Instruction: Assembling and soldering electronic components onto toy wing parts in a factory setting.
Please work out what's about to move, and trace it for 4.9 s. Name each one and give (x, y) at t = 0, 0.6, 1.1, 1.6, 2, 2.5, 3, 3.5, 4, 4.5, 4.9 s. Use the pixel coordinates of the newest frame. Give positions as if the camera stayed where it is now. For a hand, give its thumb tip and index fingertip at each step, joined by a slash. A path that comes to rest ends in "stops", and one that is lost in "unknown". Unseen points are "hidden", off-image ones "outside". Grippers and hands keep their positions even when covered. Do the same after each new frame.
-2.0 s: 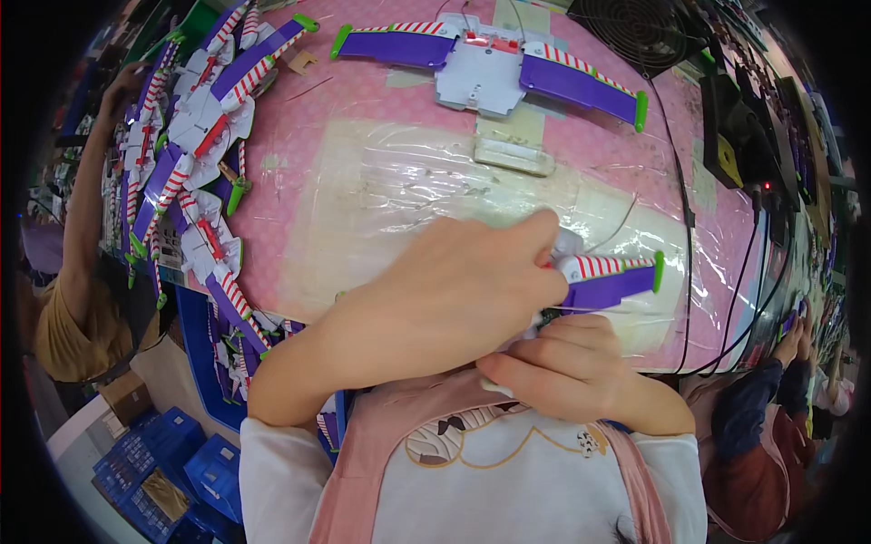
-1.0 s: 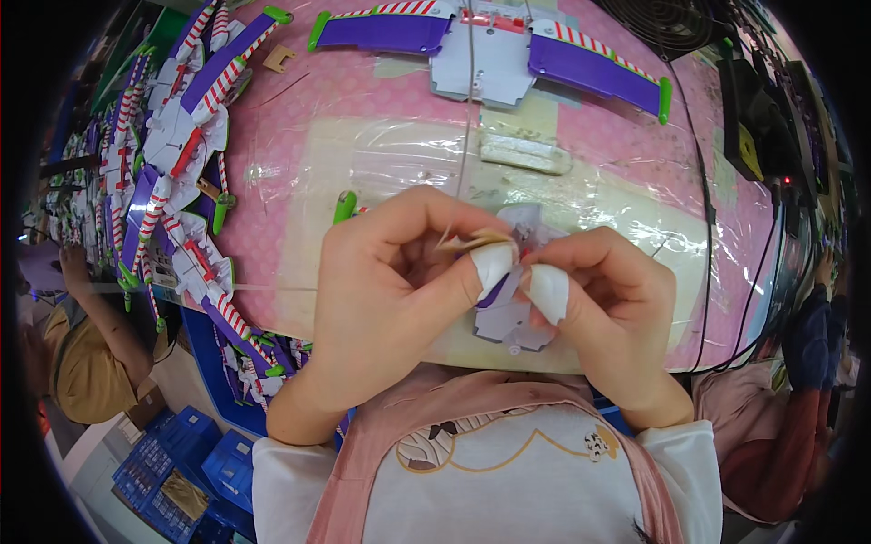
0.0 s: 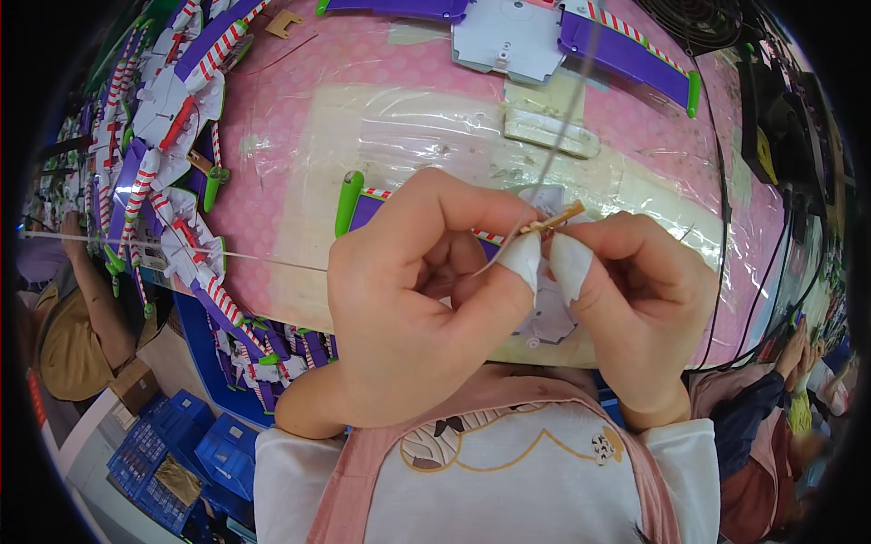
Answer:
small green and tan circuit board: (555, 219) (559, 218) (560, 216) (570, 220) (573, 223) (573, 212) (581, 189) (564, 185) (559, 203) (613, 208) (617, 214)
thin solder wire: (479, 269) (466, 263) (460, 252) (453, 267) (482, 292) (491, 315) (363, 237) (483, 202) (470, 231) (537, 235) (535, 246)
left hand: (501, 254)/(497, 215) (507, 248)/(497, 209) (522, 247)/(510, 204) (504, 258)/(507, 224) (512, 284)/(530, 246) (523, 260)/(566, 227) (552, 203)/(547, 178) (555, 201)/(539, 175) (546, 226)/(533, 201) (571, 238)/(568, 200) (562, 241)/(567, 200)
right hand: (566, 257)/(570, 245) (564, 266)/(566, 246) (568, 260)/(564, 247) (562, 255)/(560, 242) (575, 251)/(563, 236) (590, 230)/(575, 242) (644, 247)/(643, 255) (712, 237)/(695, 238) (634, 244)/(638, 234) (628, 237)/(617, 221) (629, 239)/(617, 227)

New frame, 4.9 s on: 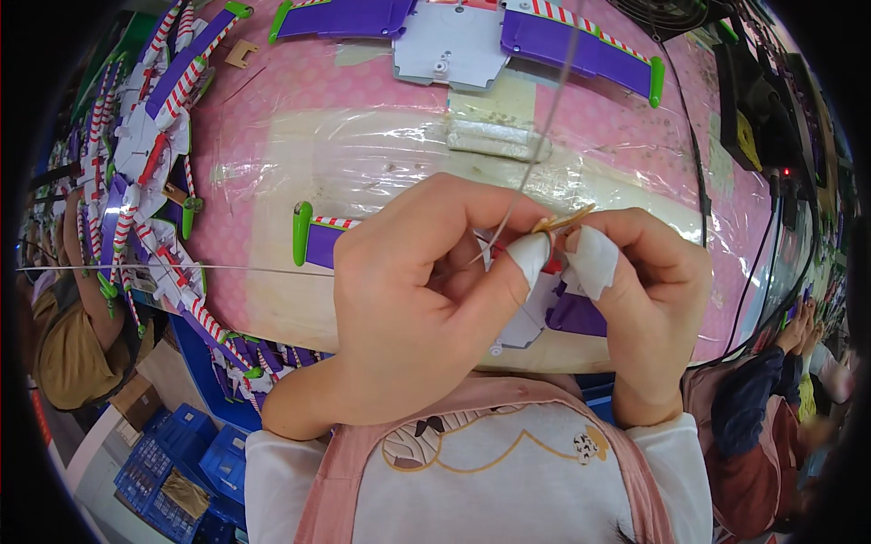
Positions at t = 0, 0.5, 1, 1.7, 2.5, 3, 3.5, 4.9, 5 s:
small green and tan circuit board: (563, 219) (573, 224) (572, 222) (562, 220) (574, 228) (572, 234) (587, 245) (574, 232) (575, 232)
thin solder wire: (476, 258) (475, 275) (482, 273) (477, 259) (479, 263) (478, 265) (344, 279) (472, 273) (471, 273)
left hand: (505, 252)/(508, 210) (514, 264)/(527, 224) (515, 264)/(530, 226) (514, 266)/(513, 222) (514, 273)/(526, 231) (511, 275)/(526, 237) (520, 271)/(552, 239) (512, 268)/(525, 240) (513, 270)/(528, 239)
right hand: (577, 244)/(567, 232) (589, 233)/(569, 231) (587, 233)/(571, 235) (590, 237)/(569, 241) (596, 242)/(574, 239) (593, 245)/(575, 243) (616, 248)/(583, 247) (582, 253)/(589, 249) (582, 255)/(586, 248)

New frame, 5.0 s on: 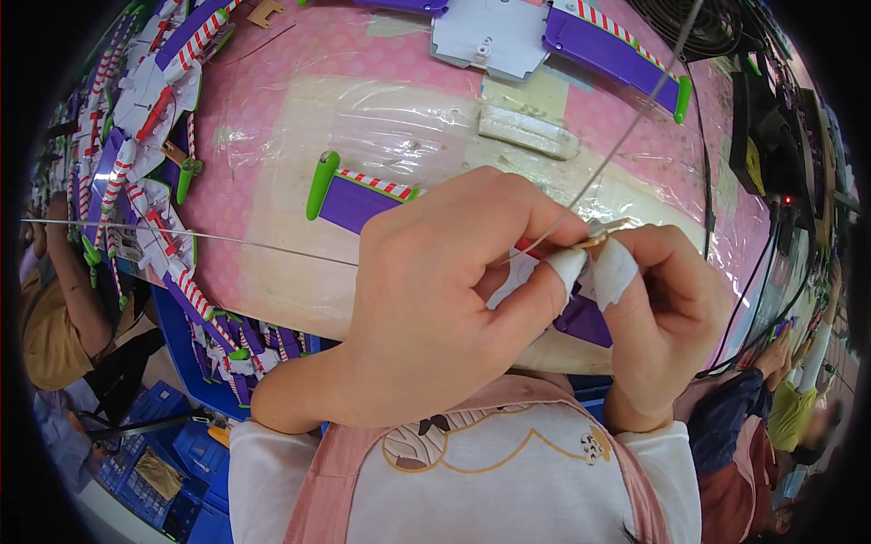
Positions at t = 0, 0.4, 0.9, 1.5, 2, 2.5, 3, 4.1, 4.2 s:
thin solder wire: (497, 264) (506, 254) (518, 249) (507, 256) (506, 255) (518, 244) (510, 245) (437, 177) (449, 180)
left hand: (538, 265)/(560, 234) (536, 269)/(568, 237) (543, 267)/(572, 238) (532, 271)/(567, 236) (531, 270)/(571, 234) (530, 260)/(566, 232) (540, 257)/(558, 231) (575, 247)/(585, 230) (571, 220)/(578, 202)
right hand: (605, 256)/(608, 250) (604, 256)/(601, 249) (612, 248)/(606, 241) (613, 244)/(603, 242) (620, 244)/(598, 240) (613, 244)/(597, 240) (609, 242)/(599, 233) (602, 167)/(608, 201) (598, 148)/(609, 180)

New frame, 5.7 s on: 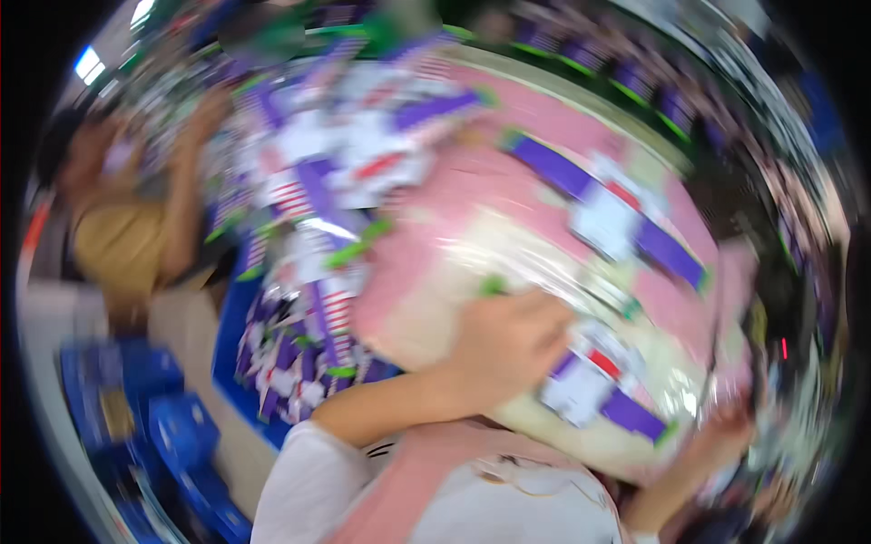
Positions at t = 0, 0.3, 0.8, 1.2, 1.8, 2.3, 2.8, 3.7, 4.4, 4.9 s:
purple and white toy wing assembly: (585, 378) (585, 378) (585, 378) (585, 378) (585, 378) (585, 378) (618, 289) (653, 203) stops
thin solder wire: hidden (564, 334) (567, 331) (571, 337) (486, 298) (553, 282) (459, 359) hidden (644, 398) (484, 341)
black soldering iron: hidden (692, 371) (684, 361) (683, 367) (772, 391) (800, 343) (784, 322) stops
purple and white toy wing assembly: hidden (293, 144) (293, 144) (293, 144) (293, 144) (293, 144) (293, 144) (588, 437) (585, 417) (580, 416)
small green and tan circuit board: hidden hidden hidden hidden hidden hidden hidden hidden (621, 385) (593, 363)
left hand: (568, 335)/(570, 325) (562, 336)/(571, 328) (555, 335)/(564, 326) (557, 341)/(566, 332) (565, 318)/(564, 307) (614, 320)/(638, 302) (486, 390)/(527, 369) (492, 409)/(498, 383) (586, 378)/(586, 366) (589, 376)/(606, 335)
right hand: (753, 401)/(754, 386) (716, 385)/(702, 390) (712, 375)/(696, 384) (714, 378)/(699, 395) (785, 416)/(774, 411) (806, 342)/(800, 344) (691, 383)/(691, 364) (618, 428)/(636, 391) (564, 443)/(565, 426) (616, 365)/(606, 359)

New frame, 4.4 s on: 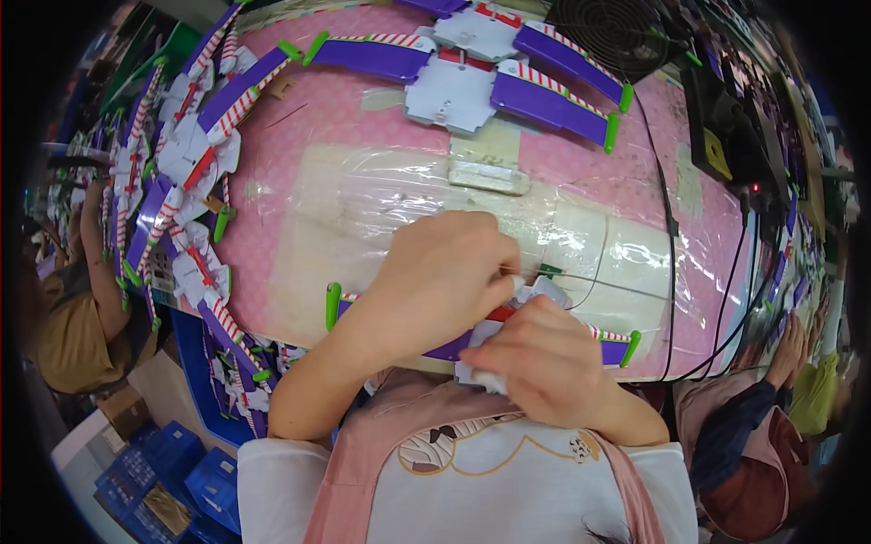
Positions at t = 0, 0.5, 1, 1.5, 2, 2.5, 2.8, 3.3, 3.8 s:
thin solder wire: (585, 279) (321, 282) (316, 288) (358, 283) (367, 303) (373, 321) (372, 313) (376, 357) (366, 298)
purple and white toy wing assembly: (504, 326) (491, 309) stops
small green and tan circuit board: (548, 271) (497, 256) (498, 269) (459, 239) (480, 250) (498, 251) (495, 250) (491, 253) (489, 262)
left hand: (499, 277)/(494, 262) (478, 276)/(484, 217) (472, 291)/(480, 245) (437, 257)/(439, 224) (448, 272)/(438, 248) (442, 282)/(447, 251) (441, 284)/(445, 248) (442, 295)/(445, 268) (452, 297)/(450, 269)
right hand: (495, 364)/(481, 345) (513, 250)/(501, 246) (503, 249)/(486, 245) (503, 267)/(496, 249) (488, 275)/(494, 271) (487, 275)/(494, 270) (488, 273)/(490, 265) (485, 280)/(491, 275) (496, 272)/(482, 268)

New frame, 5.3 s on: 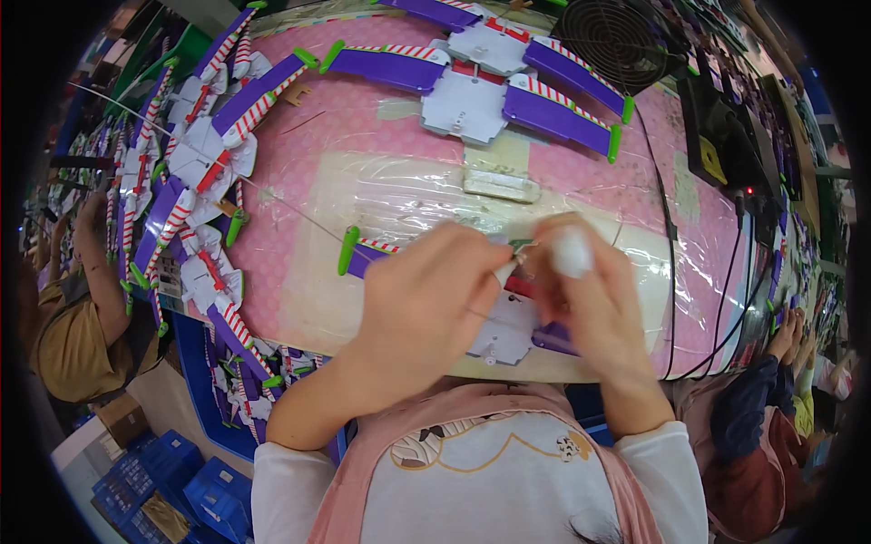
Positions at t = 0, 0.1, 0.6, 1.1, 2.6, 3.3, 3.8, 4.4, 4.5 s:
thin solder wire: (340, 241) (352, 240) (410, 240) (429, 266) hidden (359, 231) (432, 254) (442, 249) (444, 250)
black soldering iron: (742, 144) (742, 144) (742, 144) (742, 144) (742, 144) (742, 144) (631, 233) (617, 233) (624, 230)
small green and tan circuit board: (519, 248) (505, 238) (495, 236) (511, 243) (538, 258) (533, 196) stops
left hand: (484, 268)/(498, 244) (466, 257)/(473, 235) (478, 254)/(474, 239) (492, 272)/(480, 251) (504, 288)/(524, 266) (507, 229)/(498, 189) (449, 248)/(440, 245) stops
right hand: (566, 240)/(548, 267) (603, 258)/(597, 276) (536, 284)/(530, 265) (534, 268)/(529, 266) (554, 262)/(540, 259) (729, 146)/(702, 132) (678, 239)/(652, 243) (663, 233)/(640, 238) (669, 235)/(645, 239)

